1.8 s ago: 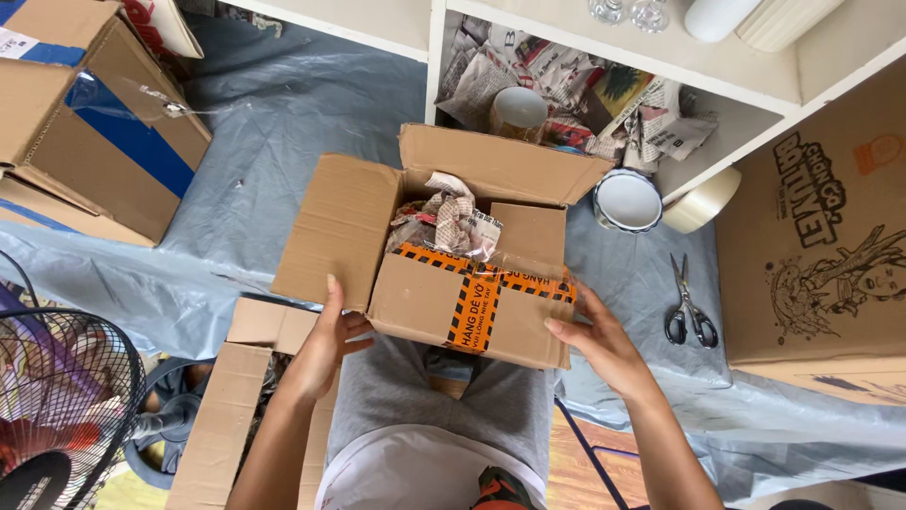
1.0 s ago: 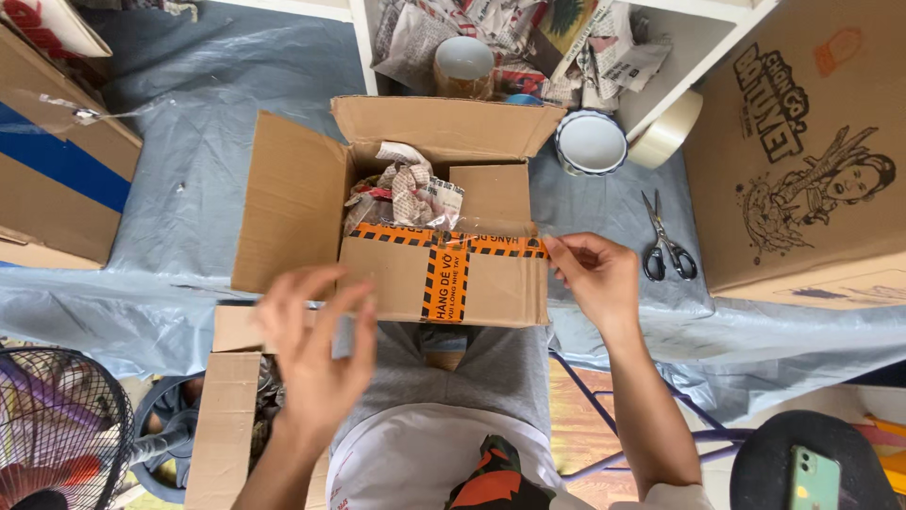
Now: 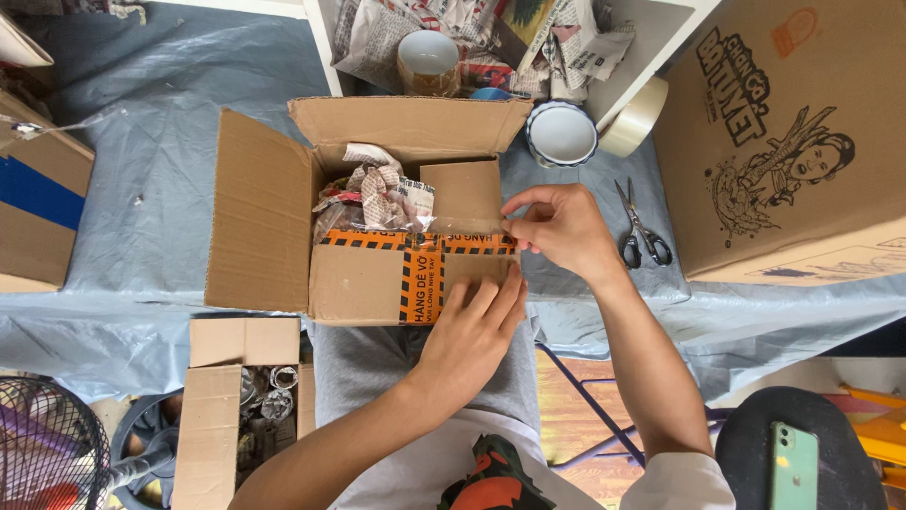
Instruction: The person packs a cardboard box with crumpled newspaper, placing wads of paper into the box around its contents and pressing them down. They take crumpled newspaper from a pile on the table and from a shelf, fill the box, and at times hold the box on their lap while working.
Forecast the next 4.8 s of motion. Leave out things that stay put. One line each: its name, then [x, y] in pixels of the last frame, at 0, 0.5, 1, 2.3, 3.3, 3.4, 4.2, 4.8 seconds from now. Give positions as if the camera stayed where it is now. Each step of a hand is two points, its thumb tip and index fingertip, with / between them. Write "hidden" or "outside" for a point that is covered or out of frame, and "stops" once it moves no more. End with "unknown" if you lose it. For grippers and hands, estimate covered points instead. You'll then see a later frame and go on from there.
crumpled newspaper wad with red print: [379, 191] [379, 191] [379, 191] [379, 191] [379, 191] [379, 191] [400, 189] [398, 196]
left hand: [505, 325]/[515, 280] [510, 327]/[521, 277] [506, 325]/[520, 280] [474, 346]/[471, 284] [378, 238]/[361, 186] [371, 230]/[362, 177] [399, 192]/[390, 176] [384, 190]/[386, 180]
right hand: [509, 223]/[505, 211] [490, 213]/[491, 201] [466, 206]/[462, 194] [376, 190]/[366, 176] [524, 231]/[537, 207] [521, 234]/[538, 198] [452, 259]/[440, 244] [435, 287]/[436, 279]

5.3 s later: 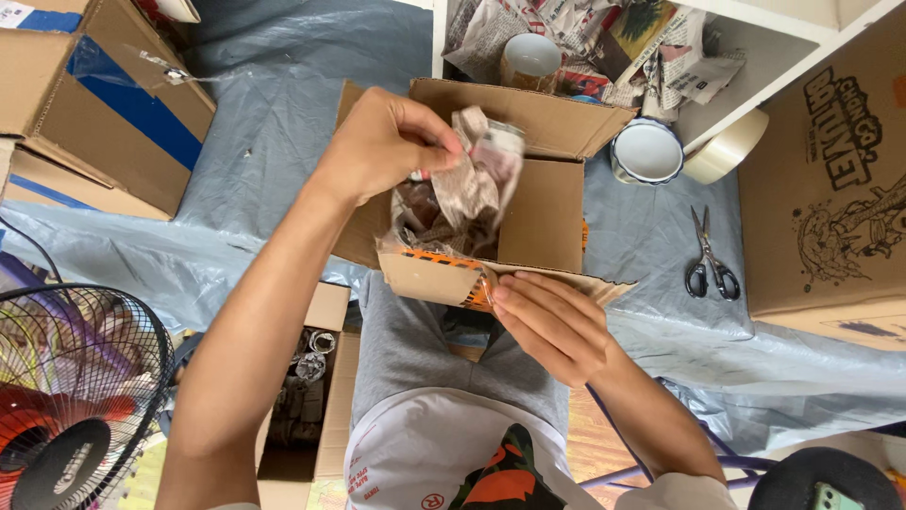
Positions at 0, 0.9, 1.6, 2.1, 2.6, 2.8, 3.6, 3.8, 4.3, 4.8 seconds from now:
small cardboard box with orange fragile tape: [484, 215] [493, 242] [497, 238] [496, 229] [493, 231] [493, 231] [493, 231] [493, 231] [493, 231] [503, 217]
crumpled newspaper wad with red print: [471, 173] [466, 177] [450, 181] [448, 192] [443, 195] [443, 187] [459, 184] [456, 194] [443, 228] [375, 195]
left hand: [459, 164]/[460, 157] [448, 276]/[469, 205] [432, 240]/[438, 207] [432, 249]/[462, 192] [461, 301]/[439, 272] [472, 298]/[464, 264] [454, 262]/[443, 154] [466, 267]/[444, 131] [458, 272]/[462, 187] [406, 239]/[374, 219]
right hand: [498, 296]/[504, 291] [483, 293]/[483, 268] [575, 274]/[602, 238] [483, 266]/[497, 197] [489, 240]/[474, 177] [472, 251]/[443, 223] [496, 227]/[477, 211] [495, 245]/[473, 227] [485, 280]/[448, 277] [506, 249]/[490, 205]

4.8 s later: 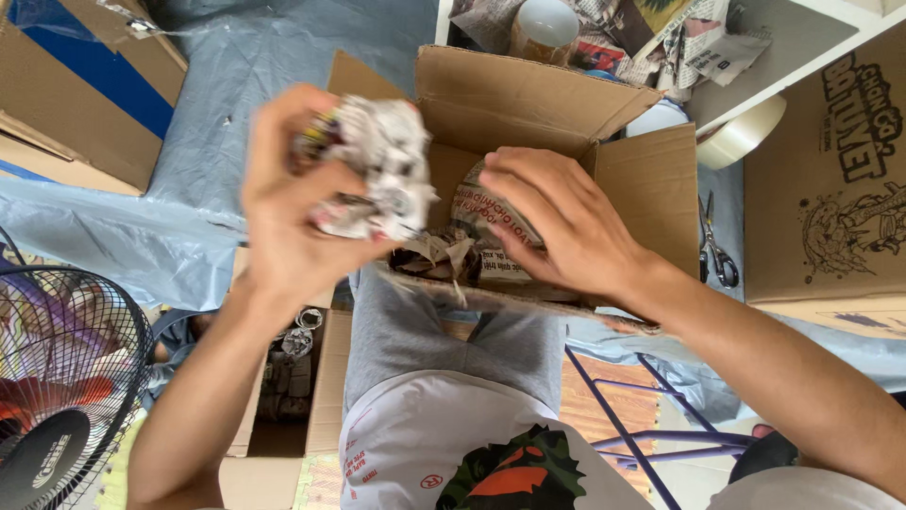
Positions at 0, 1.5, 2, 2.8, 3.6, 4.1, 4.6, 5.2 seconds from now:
small cardboard box with orange fragile tape: [507, 195] [498, 221] [496, 215] [491, 218] [494, 238] [508, 227] [516, 228] [511, 242]
crumpled newspaper wad with red print: [365, 167] [306, 155] stops
large crumpled newspaper with blue print: [488, 210] [520, 198] [527, 194] [538, 202] [553, 156] outside [294, 31] [294, 60]
left hand: [398, 216]/[364, 194] [476, 373]/[483, 272] [474, 363]/[462, 234] [481, 274]/[457, 236] [482, 272]/[461, 212] [501, 265]/[478, 223] [508, 279]/[512, 215] [489, 280]/[477, 236]
right hand: [503, 227]/[489, 180] [459, 217]/[451, 208] [462, 219]/[471, 189] [560, 248]/[541, 204] [631, 239]/[621, 199] [346, 85]/[365, 17] [307, 77]/[297, 22] [401, 131]/[433, 133]

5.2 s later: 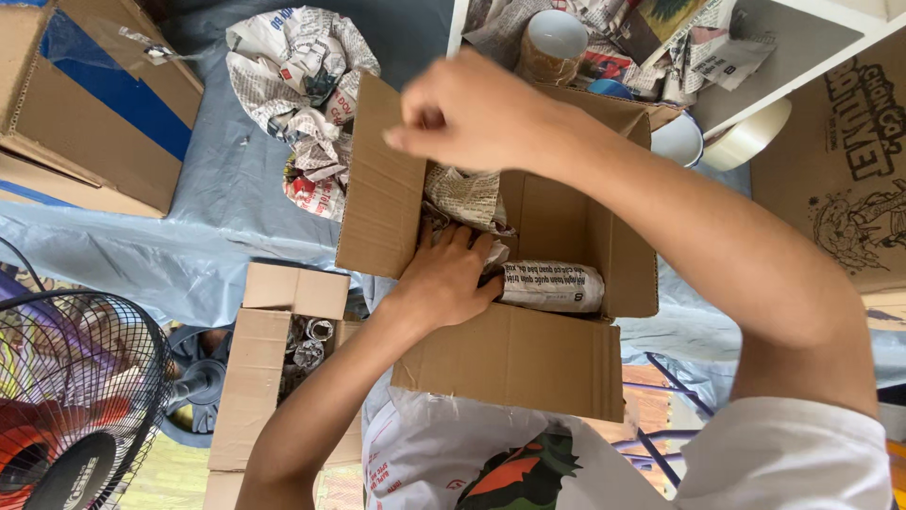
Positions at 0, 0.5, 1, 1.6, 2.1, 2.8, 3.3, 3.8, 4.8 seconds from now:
small cardboard box with orange fragile tape: [517, 248] [515, 230] [523, 239] [515, 243] [507, 272] [484, 240] [488, 240] [486, 249] [496, 249]
small yellowish newspaper wad: [466, 195] [444, 187] [447, 180] [298, 52] [290, 77] stops
rolled newspaper bundle: [552, 286] [552, 286] [552, 286] [552, 286] [552, 286] [524, 308] [531, 299] [511, 301] [422, 49]
left hand: [495, 286]/[482, 243] [504, 280]/[500, 249] [509, 292]/[506, 249] [507, 296]/[508, 248] [495, 312]/[497, 247] [448, 289]/[469, 239] [445, 295]/[465, 247] [434, 297]/[458, 258] [463, 287]/[490, 248]
right hand: [405, 143]/[436, 144] [476, 215]/[475, 205] [471, 224]/[486, 205] [327, 75]/[311, 60] [474, 212]/[494, 203] [518, 306]/[506, 302] [529, 301]/[520, 288] [511, 308]/[503, 294] [443, 66]/[435, 36]

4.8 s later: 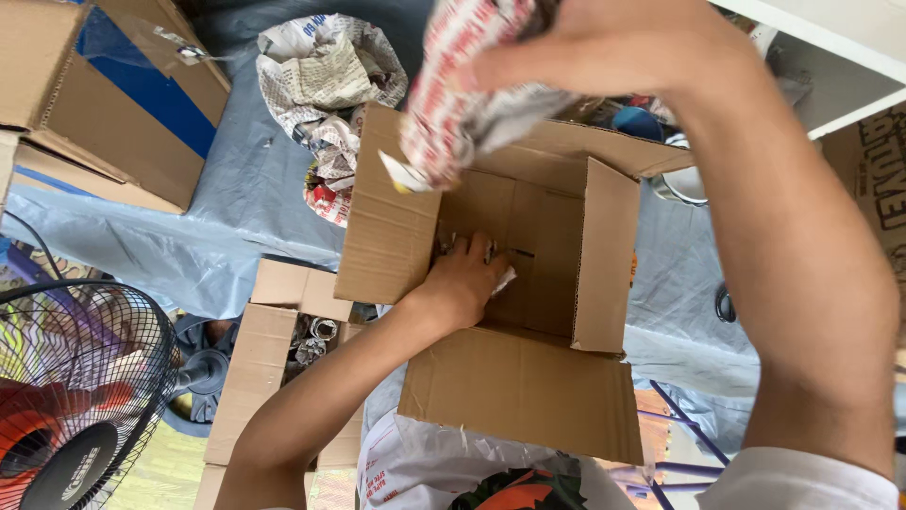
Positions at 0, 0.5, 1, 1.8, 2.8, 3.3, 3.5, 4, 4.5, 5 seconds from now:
small cardboard box with orange fragile tape: [510, 262] [532, 255] [509, 266] [552, 221] [540, 244] [551, 252] [551, 248] [542, 245] [541, 238] [546, 266]
rolled newspaper bundle: [474, 85] [315, 38] stops
left hand: [474, 297]/[504, 260] [506, 306]/[521, 223] [422, 361]/[433, 315] [454, 370]/[442, 257] [462, 259]/[453, 180] [490, 257]/[495, 199] [495, 237]/[489, 206] [475, 211]/[463, 153] [465, 205]/[432, 168] [452, 255]/[420, 214]
right hand: [479, 84]/[471, 52] [315, 71]/outside unknown

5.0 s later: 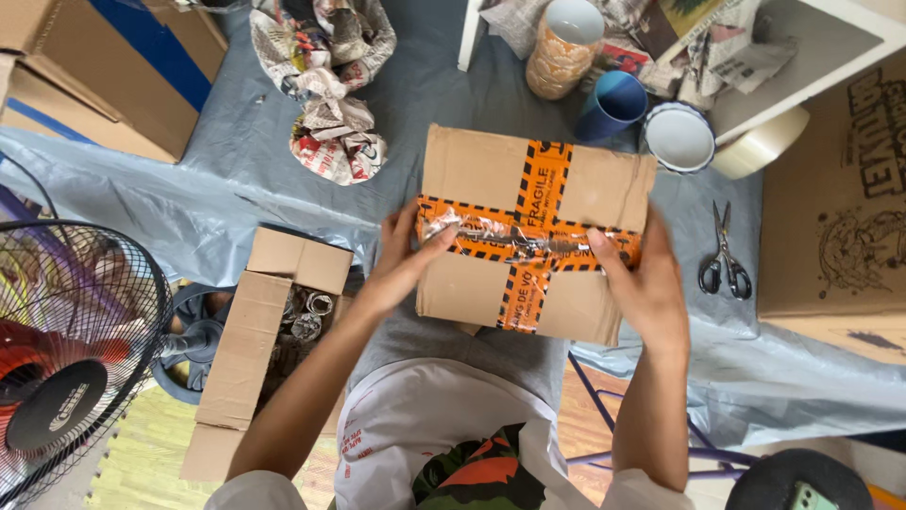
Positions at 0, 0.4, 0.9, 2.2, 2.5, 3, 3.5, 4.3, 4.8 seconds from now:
small cardboard box with orange fragile tape: [535, 237] [440, 273] [263, 383] [209, 485] [211, 485] outside hidden hidden hidden
cardboard box with blue tape: [113, 64] [113, 64] [113, 64] [113, 64] [113, 64] [113, 64] outside outside outside
left hand: [446, 232]/[418, 194] [367, 307]/[348, 255] [255, 440]/[254, 427] outside/[259, 499] [252, 504]/[288, 471] [260, 275]/[246, 252] [125, 101]/[171, 96] outside outside
right hand: [591, 234]/[630, 195] [549, 270]/[556, 222] [347, 322]/[350, 316] [312, 406]/[308, 388] [292, 494]/[267, 473] [245, 277]/[233, 257] outside outside outside

